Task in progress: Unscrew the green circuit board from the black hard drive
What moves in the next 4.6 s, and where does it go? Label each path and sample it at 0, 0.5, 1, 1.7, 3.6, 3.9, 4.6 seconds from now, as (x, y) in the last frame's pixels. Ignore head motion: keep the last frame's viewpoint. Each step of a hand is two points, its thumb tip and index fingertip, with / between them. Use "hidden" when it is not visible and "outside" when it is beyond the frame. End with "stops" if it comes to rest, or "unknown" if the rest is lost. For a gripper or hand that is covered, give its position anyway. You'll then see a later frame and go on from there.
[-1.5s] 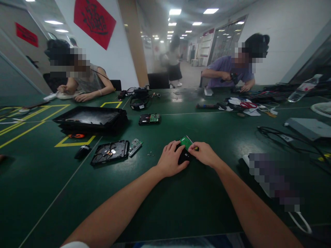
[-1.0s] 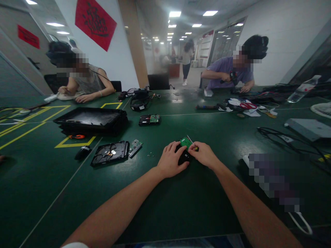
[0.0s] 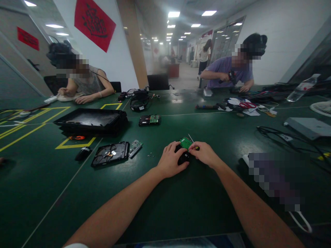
black hard drive with green circuit board: (184, 152) (184, 152) (184, 151) (187, 155) (188, 160) stops
yellow and black screwdriver: (195, 145) (196, 146) (196, 145) (204, 138) hidden hidden (200, 139)
left hand: (187, 163)/(188, 150) (187, 164)/(188, 150) (187, 164)/(188, 150) (192, 163)/(186, 148) (192, 177)/(191, 154) (188, 166)/(187, 148) (153, 154)/(150, 152)
right hand: (190, 150)/(190, 151) (190, 150)/(190, 150) (190, 150)/(190, 151) (198, 139)/(197, 142) unknown

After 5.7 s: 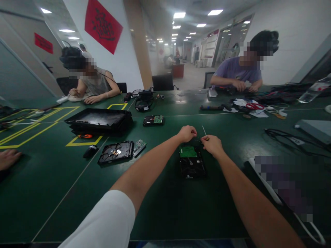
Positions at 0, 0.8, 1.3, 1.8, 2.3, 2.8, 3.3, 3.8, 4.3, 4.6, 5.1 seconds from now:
black hard drive with green circuit board: (192, 161) (187, 159) (184, 156) (184, 154) stops
yellow and black screwdriver: (207, 137) (200, 137) (206, 135) (206, 135) (209, 130) (201, 133) (200, 133) (199, 134) (199, 133) (200, 133) (197, 133)
left hand: (195, 135)/(196, 135) (206, 176)/(204, 166) (187, 174)/(184, 149) (187, 171)/(183, 150) stops
right hand: (202, 139)/(201, 140) (194, 137)/(198, 139) (201, 137)/(205, 134) (205, 133)/(206, 131) (208, 132)/(214, 124) (197, 135)/(203, 123) (196, 136)/(202, 125) (196, 136)/(201, 125) (195, 136)/(202, 125) (195, 135)/(204, 124) (193, 135)/(199, 124)

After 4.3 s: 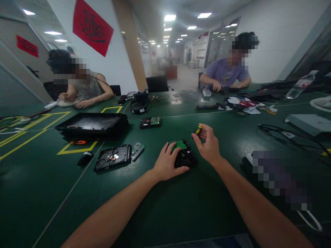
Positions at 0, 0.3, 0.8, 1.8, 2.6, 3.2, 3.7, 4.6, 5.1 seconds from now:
right hand: (194, 135)/(200, 124) (194, 135)/(202, 124) (192, 135)/(197, 124) (190, 135)/(191, 123) (190, 136)/(193, 126) (192, 136)/(192, 124) (190, 137)/(191, 125) (191, 136)/(193, 122) (192, 136)/(193, 123)

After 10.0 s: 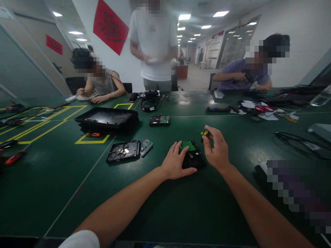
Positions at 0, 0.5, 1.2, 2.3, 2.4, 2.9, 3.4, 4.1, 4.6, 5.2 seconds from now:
black hard drive with green circuit board: (191, 154) (191, 154) (191, 154) (191, 154) (191, 154) (192, 155) (192, 156) (192, 161) (199, 163) (198, 163)
black hard drive without circuit board: (124, 152) (124, 152) (124, 152) (133, 146) (135, 145) stops
small grey-green circuit board: (146, 147) (146, 147) (146, 147) (153, 142) stops

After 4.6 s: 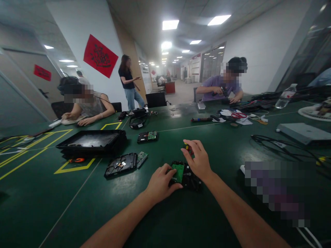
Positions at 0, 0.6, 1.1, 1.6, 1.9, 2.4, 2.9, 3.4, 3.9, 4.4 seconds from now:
left hand: (182, 187)/(178, 170) (178, 186)/(178, 171) (178, 184)/(178, 171) (178, 184)/(178, 170) (178, 184)/(179, 170) (178, 184)/(178, 169) (178, 185)/(178, 170) (178, 185)/(178, 169) (178, 184)/(179, 162) (178, 187)/(180, 165)

